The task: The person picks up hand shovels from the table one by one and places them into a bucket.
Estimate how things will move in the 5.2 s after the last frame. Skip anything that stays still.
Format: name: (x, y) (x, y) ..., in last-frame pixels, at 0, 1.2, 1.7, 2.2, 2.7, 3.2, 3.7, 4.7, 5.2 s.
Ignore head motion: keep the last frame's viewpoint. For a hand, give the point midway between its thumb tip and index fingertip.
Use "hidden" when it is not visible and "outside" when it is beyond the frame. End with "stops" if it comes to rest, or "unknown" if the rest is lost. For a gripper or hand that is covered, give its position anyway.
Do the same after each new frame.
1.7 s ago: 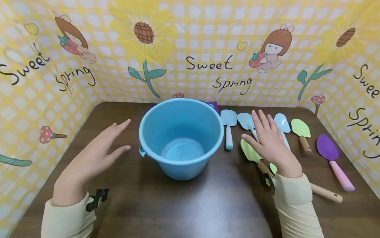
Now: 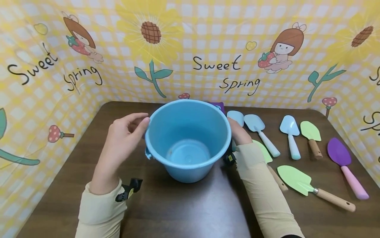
purple square shovel with pink handle: (220, 107) (221, 109) (221, 109) (224, 112) (229, 111) (231, 105) (233, 98) (214, 107) (207, 108)
left hand: (145, 118) (146, 121) (147, 121) (146, 123) stops
right hand: (210, 122) (214, 127) (219, 127) (219, 124) (226, 120) (229, 113) (233, 108) (221, 114) (214, 112)

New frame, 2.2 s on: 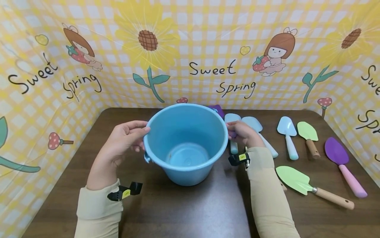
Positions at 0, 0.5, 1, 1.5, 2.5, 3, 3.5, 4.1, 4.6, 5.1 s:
purple square shovel with pink handle: (221, 114) (226, 113) (228, 107) (228, 100) (210, 109) (203, 110) (196, 111) (194, 117) (185, 126) (184, 132)
right hand: (217, 127) (223, 123) (226, 116) (229, 110) (217, 116) (210, 114) (200, 112) (198, 115) (188, 120) (184, 127)

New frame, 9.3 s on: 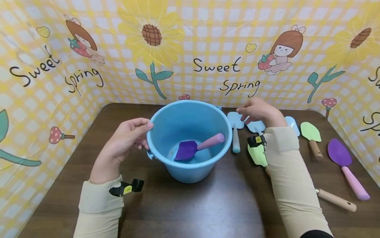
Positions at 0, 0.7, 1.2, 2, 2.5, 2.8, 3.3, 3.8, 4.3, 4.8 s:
light blue square shovel: (235, 130) (235, 130) (234, 129) (234, 131) (234, 131) (233, 131) (233, 131) (231, 131) (230, 129) (231, 123)
right hand: (230, 114) (230, 129) (227, 133) (227, 136) (226, 135) (225, 135) (222, 136) (222, 135) (222, 134) (225, 128)

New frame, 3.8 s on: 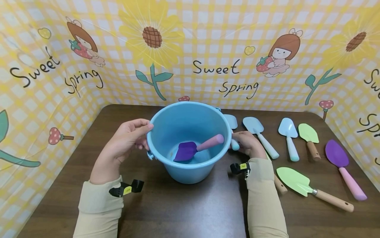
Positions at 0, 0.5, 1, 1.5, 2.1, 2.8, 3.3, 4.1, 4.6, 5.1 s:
light blue square shovel: (231, 130) (230, 129) (232, 123) (236, 118) (237, 114) (240, 106) (235, 98) (219, 94) (207, 101) (201, 112)
right hand: (221, 137) (221, 135) (224, 129) (228, 124) (232, 120) (235, 113) (231, 108) (220, 103) (212, 108) (208, 115)

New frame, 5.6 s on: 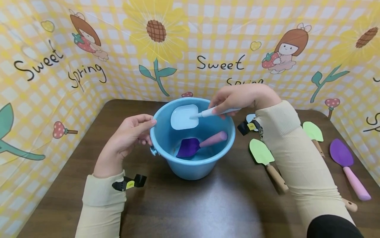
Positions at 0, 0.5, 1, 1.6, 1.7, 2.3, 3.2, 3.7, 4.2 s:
light blue square shovel: (200, 115) (195, 120) (193, 125) (191, 130) (192, 131) (194, 131) (196, 133) (197, 134) (198, 142)
right hand: (205, 115) (201, 119) (197, 122) (192, 127) (193, 128) (193, 128) (196, 120) (201, 116) (198, 112)

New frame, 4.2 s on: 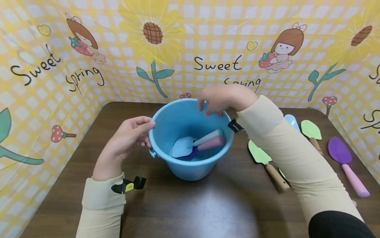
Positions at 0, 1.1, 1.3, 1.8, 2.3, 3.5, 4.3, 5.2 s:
right hand: (196, 113) (247, 108) (254, 110) (263, 115) (263, 128) (257, 140) stops

